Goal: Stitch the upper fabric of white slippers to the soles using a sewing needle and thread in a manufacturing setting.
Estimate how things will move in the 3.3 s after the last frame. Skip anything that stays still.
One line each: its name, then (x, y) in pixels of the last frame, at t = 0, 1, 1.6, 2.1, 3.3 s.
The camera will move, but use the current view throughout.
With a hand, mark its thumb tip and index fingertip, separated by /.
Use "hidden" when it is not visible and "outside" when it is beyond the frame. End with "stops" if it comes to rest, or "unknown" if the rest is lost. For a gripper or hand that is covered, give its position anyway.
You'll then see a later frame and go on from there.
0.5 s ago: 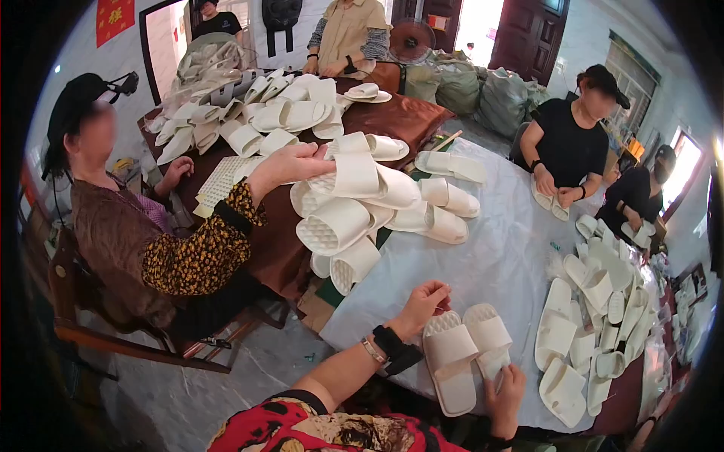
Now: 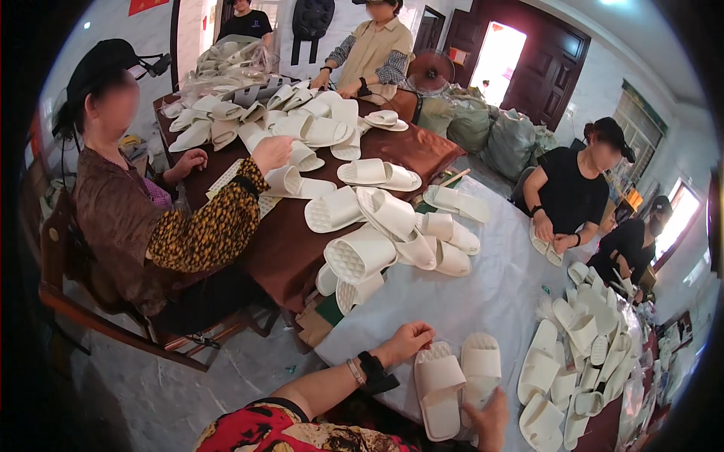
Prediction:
white slipper: (480, 375) (434, 384) (431, 389) (424, 390) (480, 364)
white slipper: (439, 388) hidden hidden hidden (456, 369)
left hand: (432, 331)/(434, 335) (434, 343)/(433, 337) (436, 347)/(434, 340) (436, 352)/(438, 341) (425, 344)/(426, 337)
right hand: (465, 407)/(501, 388) (432, 414)/(447, 410) (435, 415)/(443, 411) (426, 420)/(432, 417) (469, 407)/(478, 404)

